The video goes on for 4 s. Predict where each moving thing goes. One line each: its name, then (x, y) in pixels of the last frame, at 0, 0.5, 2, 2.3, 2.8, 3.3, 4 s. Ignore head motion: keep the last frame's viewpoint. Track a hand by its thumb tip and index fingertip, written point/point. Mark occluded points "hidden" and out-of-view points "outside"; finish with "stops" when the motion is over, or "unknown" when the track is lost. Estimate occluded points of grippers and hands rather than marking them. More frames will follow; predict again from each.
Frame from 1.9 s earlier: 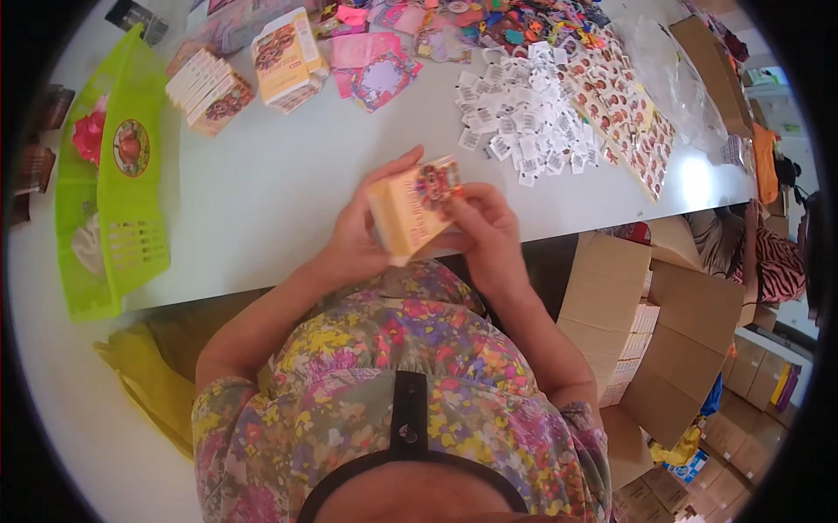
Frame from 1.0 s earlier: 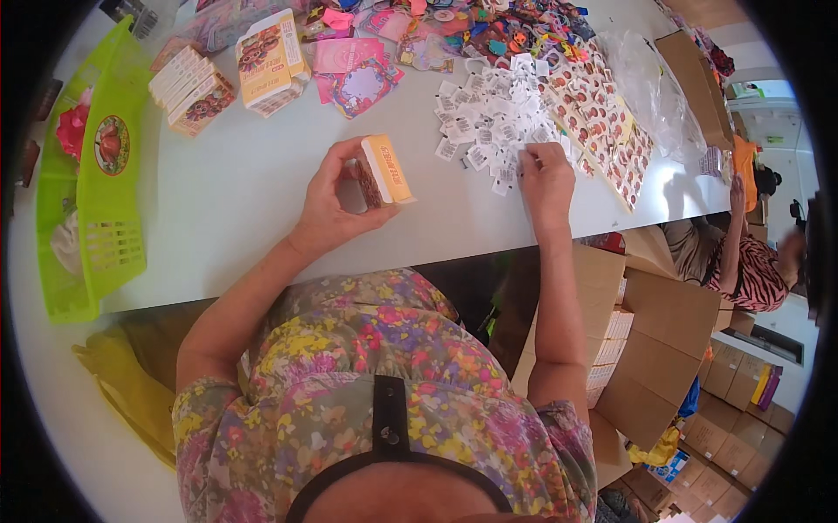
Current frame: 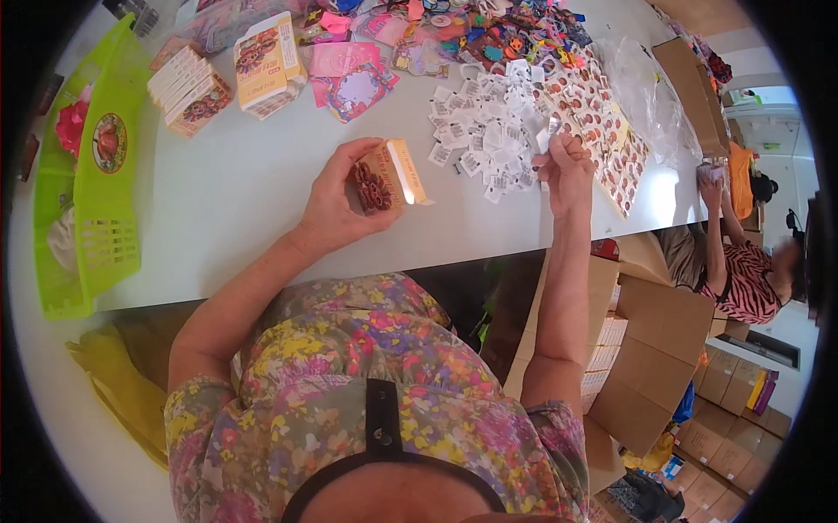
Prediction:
small orange cartoon-printed box: (380, 180) (409, 166) (348, 149) (349, 145) (342, 149) (340, 172) (334, 169)
small white printed packet: (546, 137) (487, 142) hidden hidden hidden hidden hidden
purple card with ornate border: (357, 90) (357, 90) (357, 90) (377, 84) (372, 123) (362, 147) (350, 154)
left hand: (395, 209)/(379, 143) (412, 197)/(405, 134) (366, 169)/(328, 118) (368, 166)/(331, 117) (365, 167)/(327, 120) (367, 183)/(333, 137) (358, 190)/(326, 135)
right hand: (554, 137)/(548, 139) (495, 141)/(492, 134) (379, 97)/(387, 73) (401, 89)/(410, 73) (419, 132)/(423, 124) (384, 143)/(371, 132) (586, 144)/(587, 147)

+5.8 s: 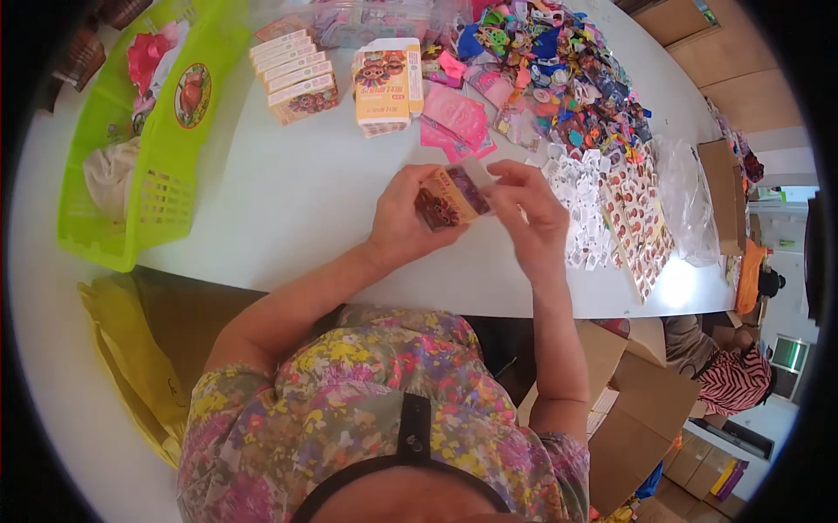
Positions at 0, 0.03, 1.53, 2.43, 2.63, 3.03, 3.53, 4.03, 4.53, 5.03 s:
bagged coral-pink trinket: hidden hidden (547, 110) (540, 165) (541, 167) (538, 145) (538, 131) (492, 165) (486, 188) (487, 179)
right hand: (490, 196)/(484, 185) (496, 188)/(490, 175) (551, 104)/(547, 97) (548, 146)/(548, 150) (537, 146)/(540, 146) (542, 130)/(541, 124) (541, 119)/(547, 110) (516, 144)/(530, 137) (491, 189)/(480, 170) (486, 183)/(486, 166)

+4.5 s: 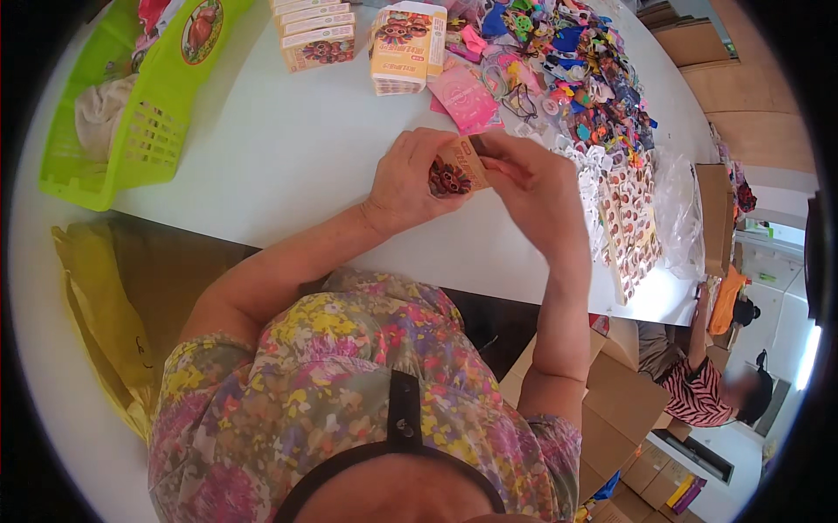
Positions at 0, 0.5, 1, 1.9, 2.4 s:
small orange cartoon-printed box: (457, 170) (455, 164) (452, 163) (457, 158) (439, 241)
bagged coral-pink trinket: (495, 163) (499, 154) (477, 143) hidden hidden
left hand: (462, 190)/(456, 139) (458, 188)/(450, 135) (459, 185)/(452, 136) (467, 195)/(447, 130) (427, 254)/(431, 201)
right hand: (500, 165)/(491, 144) (496, 158)/(499, 141) (485, 161)/(481, 144) (495, 179)/(527, 162) (475, 231)/(474, 215)

